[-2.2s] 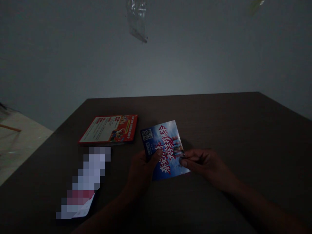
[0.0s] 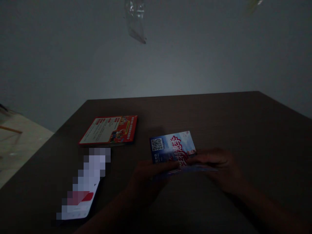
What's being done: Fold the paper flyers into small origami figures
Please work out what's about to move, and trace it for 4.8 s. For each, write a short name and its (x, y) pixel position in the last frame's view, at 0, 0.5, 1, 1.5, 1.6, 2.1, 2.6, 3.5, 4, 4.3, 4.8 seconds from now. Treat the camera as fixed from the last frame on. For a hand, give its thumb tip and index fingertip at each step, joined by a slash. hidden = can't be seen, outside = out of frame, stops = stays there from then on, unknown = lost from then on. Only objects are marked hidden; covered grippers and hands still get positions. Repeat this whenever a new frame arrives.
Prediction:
blue printed paper flyer: (176, 156) (181, 149) (177, 178) (177, 188) (177, 188) (178, 185) (176, 180) (176, 178) stops
left hand: (171, 175)/(179, 165) (165, 166)/(172, 176) (155, 149)/(161, 154) (176, 177)/(177, 173) (176, 178)/(178, 176) (170, 170)/(174, 173) (168, 167)/(172, 169) (165, 166)/(168, 166) (165, 167)/(169, 167) (164, 166)/(169, 168) (163, 166)/(168, 168)
right hand: (192, 170)/(187, 164) (203, 153)/(197, 164) (200, 177)/(200, 189) (192, 181)/(204, 197) (191, 182)/(205, 197) (189, 176)/(189, 163) (185, 173)/(184, 167) (189, 170)/(188, 165) (189, 170)/(189, 164) (189, 172)/(190, 164) (189, 171)/(190, 169)

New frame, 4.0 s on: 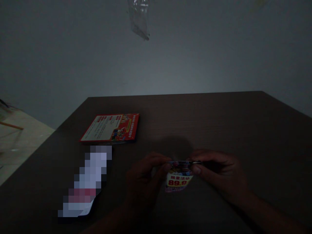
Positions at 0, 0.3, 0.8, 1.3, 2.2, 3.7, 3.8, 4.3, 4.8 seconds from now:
left hand: (168, 165)/(173, 165) (168, 164)/(173, 166) (167, 164)/(171, 166) (166, 164)/(170, 166) (164, 162)/(169, 165) (173, 171)/(179, 171) (173, 171)/(178, 171) (170, 169)/(176, 170) (170, 179)/(178, 173)
right hand: (193, 169)/(193, 162) (193, 170)/(194, 162) (193, 170)/(194, 167) (194, 170)/(194, 166) (195, 170)/(196, 168) (193, 175)/(188, 175) (192, 176)/(189, 176) (195, 173)/(192, 173) (198, 178)/(192, 179)

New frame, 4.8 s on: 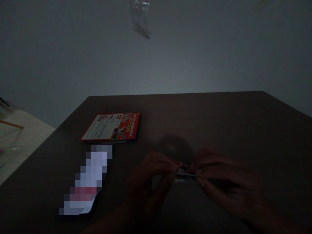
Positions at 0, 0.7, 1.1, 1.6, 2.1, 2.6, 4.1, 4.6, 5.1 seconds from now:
blue printed paper flyer: (182, 174) (185, 175) (185, 175) (184, 174) (187, 175) (185, 174) (182, 159) (184, 162) (185, 167)
left hand: (171, 179)/(180, 174) (184, 186)/(189, 188) (176, 180)/(184, 182) (178, 180)/(187, 182) (185, 184)/(192, 187) (173, 177)/(179, 179) unknown
right hand: (199, 179)/(193, 180) (197, 187)/(192, 189) (201, 185)/(195, 184) (201, 183)/(196, 186) (195, 186)/(190, 187) (204, 180)/(198, 182) (194, 178)/(188, 178) (195, 182)/(188, 180) (194, 182)/(186, 181)

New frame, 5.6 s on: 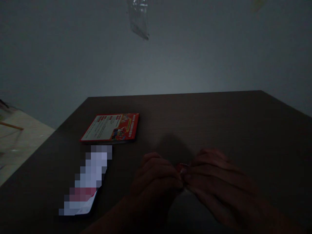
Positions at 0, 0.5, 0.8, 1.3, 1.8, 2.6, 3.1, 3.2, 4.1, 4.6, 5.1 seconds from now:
blue printed paper flyer: (182, 171) (182, 178) (181, 182) (181, 179) (179, 180) (179, 179) (181, 182) (181, 182) (174, 177) (172, 175) (171, 175)
left hand: (178, 185)/(184, 188) (175, 181)/(181, 182) (172, 180)/(178, 180) (172, 179)/(178, 179) (168, 174)/(172, 174) (167, 173)/(171, 173) (167, 171)/(171, 172) (167, 169)/(171, 170) (169, 156)/(172, 157) (169, 166)/(173, 163) (169, 177)/(174, 163)
right hand: (193, 185)/(185, 185) (193, 182)/(186, 182) (191, 181)/(186, 184) (193, 182)/(184, 180) (192, 178)/(184, 178) (191, 177)/(185, 178) (192, 177)/(187, 178) (191, 177)/(186, 178) (178, 166)/(173, 164) (178, 167)/(173, 164) (181, 174)/(173, 162)

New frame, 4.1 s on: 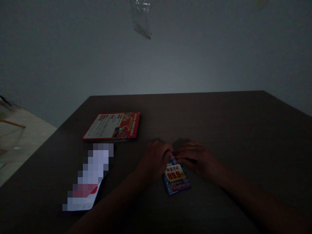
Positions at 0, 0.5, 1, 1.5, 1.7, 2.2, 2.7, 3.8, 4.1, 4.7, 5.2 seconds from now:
blue printed paper flyer: (175, 174) (173, 172) (173, 172) (171, 172) (172, 171) (171, 171) (172, 170) (172, 171) (172, 171) (171, 172) (172, 161)
left hand: (170, 153)/(174, 154) (171, 163)/(175, 161) (171, 174)/(175, 160) (172, 189)/(176, 160) (172, 196)/(176, 160) (173, 195)/(175, 159) (174, 195)/(175, 160) (174, 197)/(176, 159) (175, 197)/(176, 159) (173, 192)/(177, 163) (172, 170)/(174, 159)
right hand: (179, 163)/(175, 161) (179, 163)/(174, 161) (183, 171)/(174, 159) (186, 187)/(174, 158) (189, 195)/(174, 157) (183, 183)/(173, 163) (180, 172)/(173, 149) (179, 158)/(175, 148) (182, 170)/(177, 149) (188, 194)/(176, 158) (184, 190)/(176, 181)

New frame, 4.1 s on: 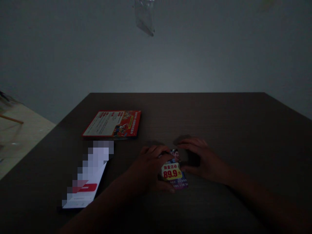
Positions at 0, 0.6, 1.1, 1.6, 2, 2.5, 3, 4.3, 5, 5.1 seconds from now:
blue printed paper flyer: (173, 170) (171, 170) (173, 159) (173, 159) (173, 159) (173, 160) (174, 161) (176, 158) (177, 156) (177, 154)
left hand: (176, 195)/(177, 158) (173, 190)/(178, 162) (172, 169)/(175, 158) (174, 169)/(177, 164) (173, 170)/(177, 164) (173, 170)/(177, 165) (176, 172)/(176, 168) (175, 167)/(178, 165) (173, 165)/(178, 159) (173, 167)/(178, 161)
right hand: (183, 169)/(178, 148) (188, 193)/(177, 157) (185, 189)/(177, 180) (180, 172)/(175, 153) (180, 171)/(175, 153) (179, 159)/(176, 154) (182, 145)/(178, 148) (185, 159)/(182, 161) (191, 160)/(185, 159) (192, 160)/(186, 159)

